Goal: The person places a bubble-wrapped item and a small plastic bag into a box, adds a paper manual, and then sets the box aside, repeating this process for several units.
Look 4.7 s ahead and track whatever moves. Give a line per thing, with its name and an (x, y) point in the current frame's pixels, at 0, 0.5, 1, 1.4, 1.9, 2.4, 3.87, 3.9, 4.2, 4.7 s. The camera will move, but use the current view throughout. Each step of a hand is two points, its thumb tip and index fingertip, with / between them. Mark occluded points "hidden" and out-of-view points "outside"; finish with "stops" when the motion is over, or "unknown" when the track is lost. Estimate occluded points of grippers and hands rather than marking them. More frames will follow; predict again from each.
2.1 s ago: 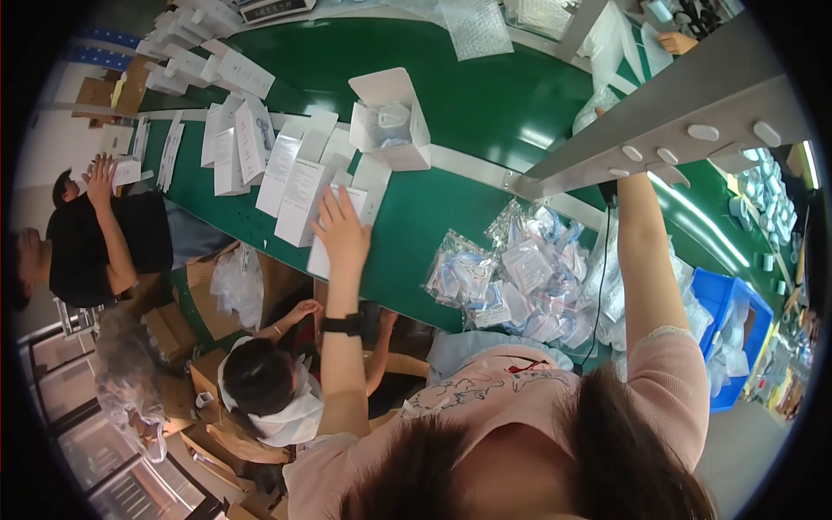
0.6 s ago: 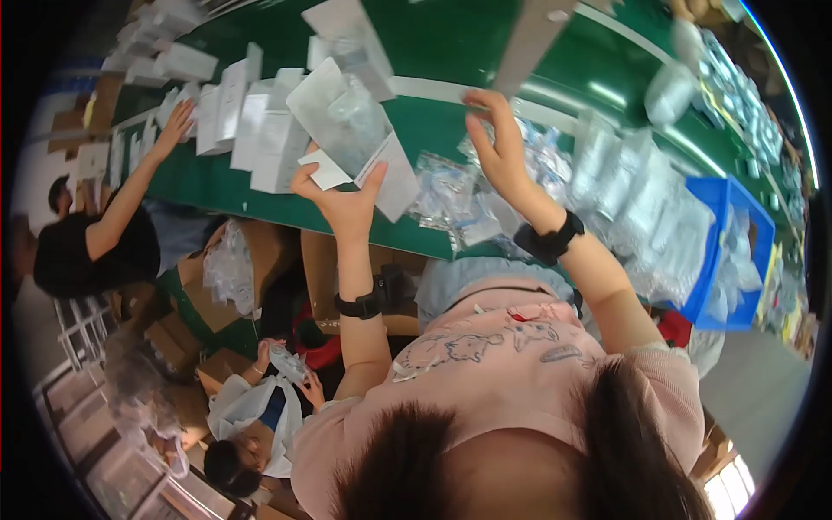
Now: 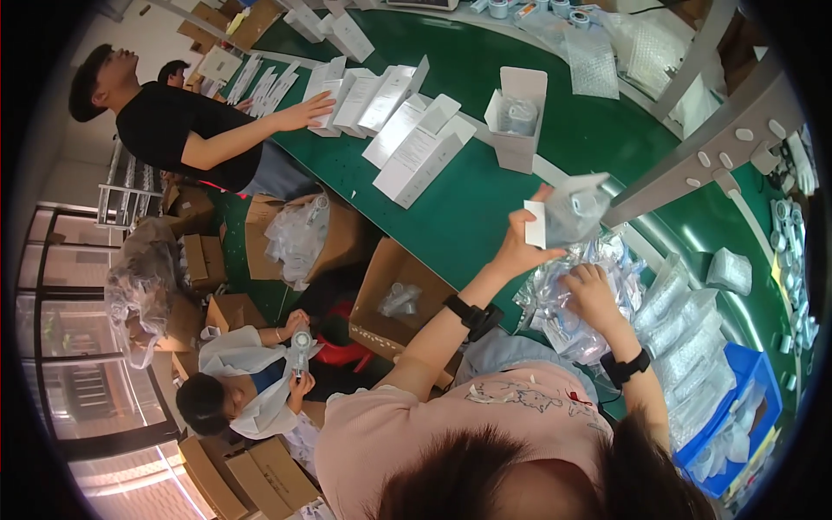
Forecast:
white carton: (568, 214) (548, 220) (559, 225) (547, 221) (555, 220) (554, 220) (582, 180) (587, 174) (607, 114) (558, 84)
white carton: (421, 164) (421, 164) (421, 164) (421, 164) (421, 164) (421, 164) (452, 185) (454, 184) (466, 222) (484, 212)
bubble-wrapped handheld fan: (576, 208) (546, 216) (546, 211) hidden hidden hidden (561, 187) (569, 182) (591, 123) (576, 96)
small plastic accessory bag: hidden (592, 279) (619, 237) (527, 226) (539, 220) (540, 221) hidden hidden hidden hidden
left hand: (562, 247)/(530, 214) (541, 242)/(545, 221) (529, 221)/(528, 213) (515, 215)/(515, 209) (523, 216)/(520, 209) (524, 217)/(521, 211) (472, 191)/(450, 161) (467, 196)/(448, 164) (465, 245)/(451, 198) (506, 158)/(496, 131)
right hand: (577, 300)/(566, 278) (592, 289)/(591, 265) (616, 239)/(628, 223) (552, 237)/(547, 227) (561, 247)/(555, 238) (549, 257)/(539, 243) (546, 228)/(579, 168) (550, 220)/(584, 164) (564, 139)/(618, 121) (564, 205)/(582, 171)

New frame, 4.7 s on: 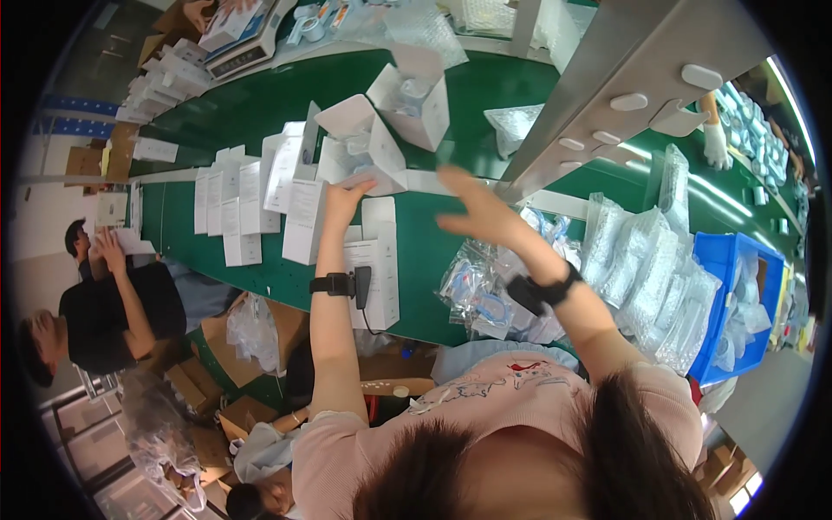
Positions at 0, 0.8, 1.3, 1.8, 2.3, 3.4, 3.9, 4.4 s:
white carton: (360, 147) (298, 132) stops
white carton: (374, 270) (365, 259) (401, 297) (480, 339) (432, 265) (425, 238) (431, 98) (330, 139)
white carton: (304, 218) (304, 218) (304, 218) (304, 218) (304, 218) (304, 218) (406, 242) (411, 248)
bubble-wrapped handheld fan: (515, 127) (503, 122) (615, 183) (521, 246) (424, 230) (430, 218) (427, 103) (397, 98)
bubble-wrapped handheld fan: (673, 185) (673, 185) (673, 185) (673, 185) (673, 185) (673, 185) (673, 185) (570, 183)
small plastic accessory bag: hidden hidden hidden hidden (563, 214) (436, 231) hidden hidden
left hand: (377, 190)/(357, 165) (355, 229)/(333, 203) (399, 275)/(372, 235) (479, 296)/(440, 279) (437, 259)/(394, 245) (369, 218)/(346, 202) (414, 281)/(376, 241) (406, 238)/(382, 208)
right hand: (452, 217)/(455, 171) (535, 119)/(531, 98) (641, 152)/(656, 126) (528, 242)/(554, 214) (567, 212)/(562, 199) (435, 256)/(436, 179) (416, 137)/(464, 90) (570, 126)/(583, 118)

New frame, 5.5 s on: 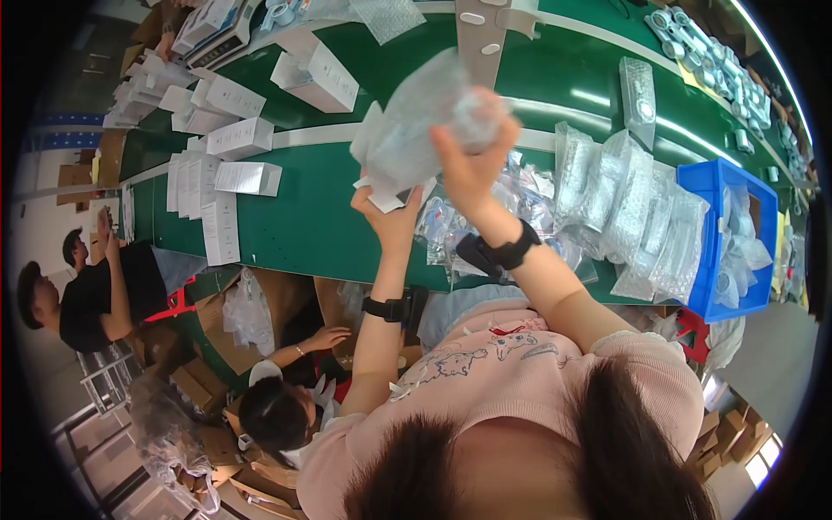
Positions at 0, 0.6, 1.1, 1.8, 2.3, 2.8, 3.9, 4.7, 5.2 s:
white carton: (387, 169) (386, 166) (387, 174) (370, 175) (363, 172) (350, 170) (311, 65) stops
white carton: (220, 227) (220, 227) (220, 227) (220, 227) (220, 227) (220, 227) (369, 191) (391, 180) (376, 172)
bubble-wrapped handheld fan: (426, 123) (397, 157) (397, 172) hidden hidden hidden (340, 71) hidden hidden
bubble-wrapped handheld fan: (637, 100) (637, 100) (637, 100) (637, 100) (637, 100) (637, 100) hidden (549, 128) (380, 147)
small plastic accessory bag: hidden hidden (498, 143) (382, 169) (385, 174) (373, 171) hidden hidden hidden
left hand: (418, 189)/(372, 185) (418, 189)/(371, 186) (397, 198)/(381, 185) (370, 181)/(364, 182) (370, 179)/(364, 182) (359, 177)/(353, 183) (350, 185)/(318, 163) (408, 202)/(365, 161) (418, 194)/(359, 179)
right hand: (440, 119)/(483, 99) (435, 156)/(430, 138) (504, 141)/(505, 133) (399, 198)/(381, 191) (402, 215)/(384, 193) (403, 214)/(373, 185) (494, 135)/(496, 144) (541, 90)/(539, 67) (427, 130)/(432, 86)

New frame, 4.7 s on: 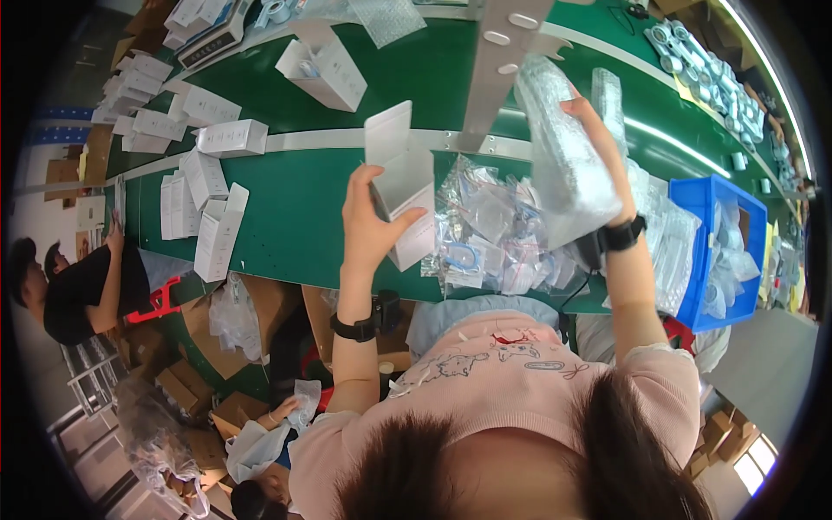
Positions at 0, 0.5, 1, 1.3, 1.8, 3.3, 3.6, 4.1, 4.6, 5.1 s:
white carton: (400, 188) (390, 186) (387, 151) (386, 147) (380, 167) (360, 41) (350, 62) stops
white carton: (221, 234) (221, 234) (221, 234) (221, 234) (221, 234) (336, 225) (357, 232) (407, 178) (437, 226) (430, 191)
bubble-wrapped handheld fan: (567, 149) (426, 171) (386, 162) (384, 154) hidden (367, 50) (355, 54) (355, 54) hidden hidden
bubble-wrapped handheld fan: (608, 107) (608, 107) (608, 107) (608, 107) (608, 107) (608, 107) (608, 107) (502, 79) (515, 145) (446, 168)
small plastic accessory bag: hidden hidden (438, 221) (438, 230) (380, 176) hidden hidden hidden hidden hidden
left hand: (415, 212)/(373, 167) (427, 204)/(369, 187) (407, 179)/(361, 161) (400, 167)/(382, 153) (374, 174)/(366, 176) (352, 227)/(304, 193) (355, 217)/(338, 192) (411, 190)/(379, 144) (467, 223)/(419, 194) (458, 213)/(403, 191)
right hand: (558, 108)/(553, 82) (445, 142)/(457, 98) (443, 217)/(434, 194) (448, 231)/(434, 222) (403, 180)/(383, 183) (373, 94)/(409, 39) (478, 174)/(470, 169) (523, 60)/(526, 54) (539, 148)/(578, 126) (461, 178)/(465, 134)

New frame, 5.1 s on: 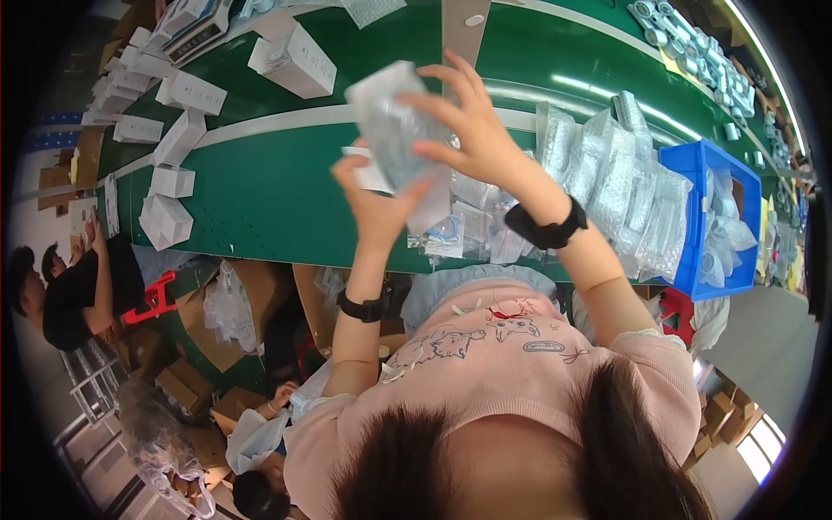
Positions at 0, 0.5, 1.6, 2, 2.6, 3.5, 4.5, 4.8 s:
white carton: (400, 162) (368, 131) (329, 138) (320, 17) (227, 51) stops
white carton: hidden hidden hidden hidden hidden (196, 221) (270, 212) (374, 154)
white carton: hidden hidden hidden hidden hidden (178, 228) (291, 195) (291, 195)
white carton: hidden hidden hidden hidden hidden (168, 238) (257, 202) (257, 202)
bubble-wrapped handheld fan: (398, 123) (374, 137) (364, 138) (372, 17) (359, 15) (359, 15) hidden hidden
small plastic accessory bag: hidden (470, 179) (352, 143) hidden hidden hidden hidden hidden
left hand: (427, 179)/(367, 160) (381, 158)/(349, 138) (327, 137)/(326, 140) (328, 214)/(305, 216) (344, 216)/(322, 212) (205, 229)/(171, 230) (250, 266)/(262, 211) (409, 206)/(324, 140)
right hand: (423, 139)/(420, 92) (482, 181)/(477, 168) (377, 155)/(362, 94) (326, 51)/(376, 0) (309, 169)/(296, 130) (315, 195)/(295, 174) (308, 244)/(285, 150) (398, 204)/(415, 122)

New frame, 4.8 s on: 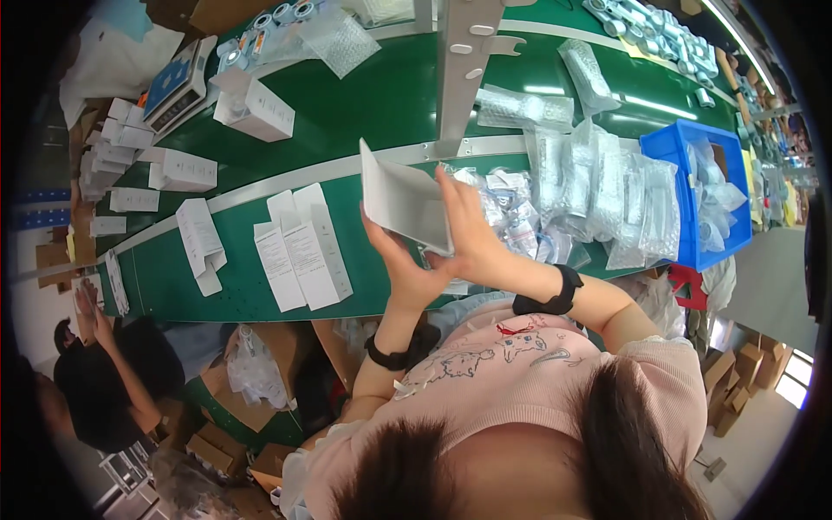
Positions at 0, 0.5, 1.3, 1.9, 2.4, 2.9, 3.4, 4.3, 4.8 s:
white carton: (410, 208) (359, 202) (379, 185) (396, 184) (375, 196) (375, 188) (371, 189) (374, 187) (382, 187)
bubble-wrapped handheld fan: (524, 109) (521, 108) (551, 241) (511, 201) (389, 166) (375, 184) (368, 187) (371, 184) (378, 182)
small plastic accessory bag: hidden hidden hidden hidden hidden (453, 192) (447, 198) (384, 208) (395, 206)
left hand: (452, 250)/(363, 202) (363, 214)/(318, 204) (401, 209)/(361, 178) (413, 212)/(375, 185) (421, 203)/(371, 207) (402, 209)/(357, 212) (379, 210)/(367, 206) (363, 203)/(358, 203) (355, 205)/(334, 196)
right hand: (434, 248)/(440, 173) (476, 120)/(455, 94) (565, 173)/(533, 169) (530, 140)/(508, 133) (384, 173)/(403, 135) (449, 192)/(443, 174) (455, 195)/(449, 190) (406, 230)/(388, 209) (399, 213)/(384, 155)

